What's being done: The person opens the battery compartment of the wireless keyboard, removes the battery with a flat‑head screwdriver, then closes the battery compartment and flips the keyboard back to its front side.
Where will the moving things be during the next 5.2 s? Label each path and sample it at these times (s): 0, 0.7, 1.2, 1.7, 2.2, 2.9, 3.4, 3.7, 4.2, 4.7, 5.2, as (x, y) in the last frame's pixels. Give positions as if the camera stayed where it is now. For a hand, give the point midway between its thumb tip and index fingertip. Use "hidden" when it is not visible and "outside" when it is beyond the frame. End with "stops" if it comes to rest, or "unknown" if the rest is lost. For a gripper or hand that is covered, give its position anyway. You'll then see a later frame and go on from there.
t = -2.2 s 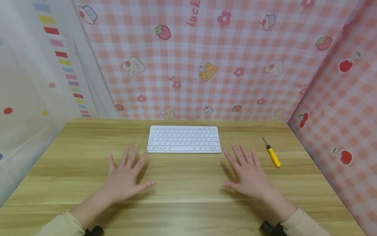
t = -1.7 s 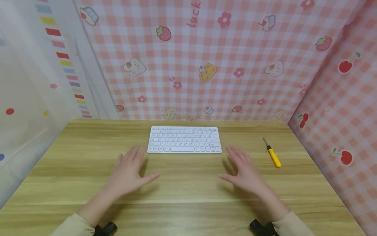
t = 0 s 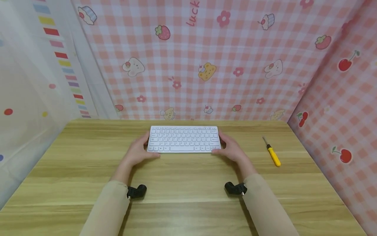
white wireless keyboard: (184, 139) (184, 142) (186, 149) (189, 158) (189, 170) stops
left hand: (156, 141) (155, 144) (155, 149) (154, 160) (151, 170) (151, 172) (155, 166) (173, 161) (206, 166) (223, 170) (228, 171)
right hand: (213, 139) (214, 143) (218, 149) (224, 157) (227, 169) (228, 171) (227, 171) (227, 170) (228, 170) (236, 167) (243, 163)

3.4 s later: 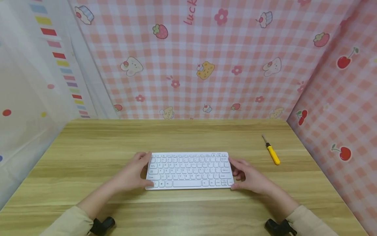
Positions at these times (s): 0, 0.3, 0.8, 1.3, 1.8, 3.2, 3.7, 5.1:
white wireless keyboard: (190, 170) (189, 170) (189, 170) (189, 170) (189, 171) (204, 145) (212, 139) (206, 140)
left hand: (154, 165) (172, 160) (205, 165) (222, 169) (227, 170) (223, 122) (215, 114) (177, 120)
right hand: (226, 170) (226, 169) (227, 169) (236, 166) (242, 162) (223, 156) (218, 155) (233, 151)

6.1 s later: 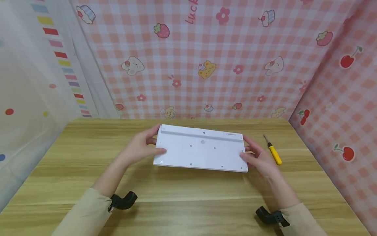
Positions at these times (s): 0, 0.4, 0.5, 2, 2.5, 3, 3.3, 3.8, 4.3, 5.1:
white wireless keyboard: (201, 148) (195, 158) (192, 162) (190, 168) stops
small white battery cover: (232, 135) (224, 142) (220, 145) (216, 152) stops
left hand: (164, 136) (157, 149) (154, 152) (155, 159) (155, 160) (156, 161) (158, 155) (181, 146) (192, 146) (194, 153)
right hand: (238, 143) (231, 149) (228, 152) (224, 156) (225, 158) (225, 159) (228, 158) (246, 149) (267, 145) (238, 144)

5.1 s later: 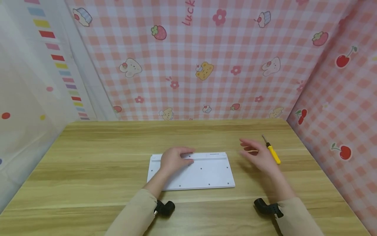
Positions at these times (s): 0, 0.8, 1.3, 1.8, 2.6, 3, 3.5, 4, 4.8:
small white battery cover: (215, 155) (214, 155) (214, 155) (215, 155) (222, 148) (233, 145) stops
right hand: (237, 144) (213, 153) (213, 153) (213, 153) (222, 146) (231, 143) (232, 143) (233, 141) (241, 139)

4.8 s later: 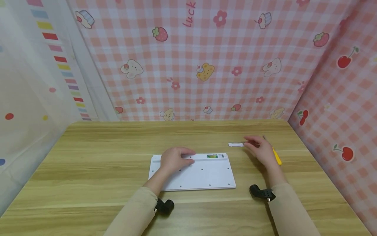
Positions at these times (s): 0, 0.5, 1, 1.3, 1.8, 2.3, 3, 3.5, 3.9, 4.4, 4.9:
yellow-handled screwdriver: (275, 153) (275, 153) (272, 151) (272, 151) (270, 151) (265, 148) (241, 152) (238, 148) (233, 143) (226, 143) (223, 145)
right hand: (242, 139) (266, 142) (267, 148) (267, 149) (269, 152) (266, 147) (245, 147) (242, 141) (235, 134) (224, 132) (220, 136)

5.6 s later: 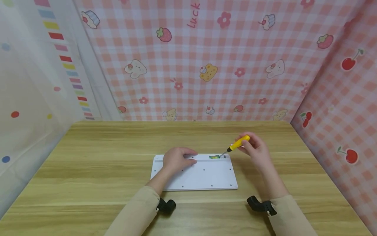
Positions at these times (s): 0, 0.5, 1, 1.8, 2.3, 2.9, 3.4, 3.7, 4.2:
yellow-handled screwdriver: (236, 145) (239, 147) (239, 147) (228, 146) (224, 147) (236, 145) (239, 147) (240, 147) (235, 145)
right hand: (237, 137) (243, 138) (243, 138) (224, 139) (220, 140) (237, 136) (243, 138) (242, 139) (238, 136)

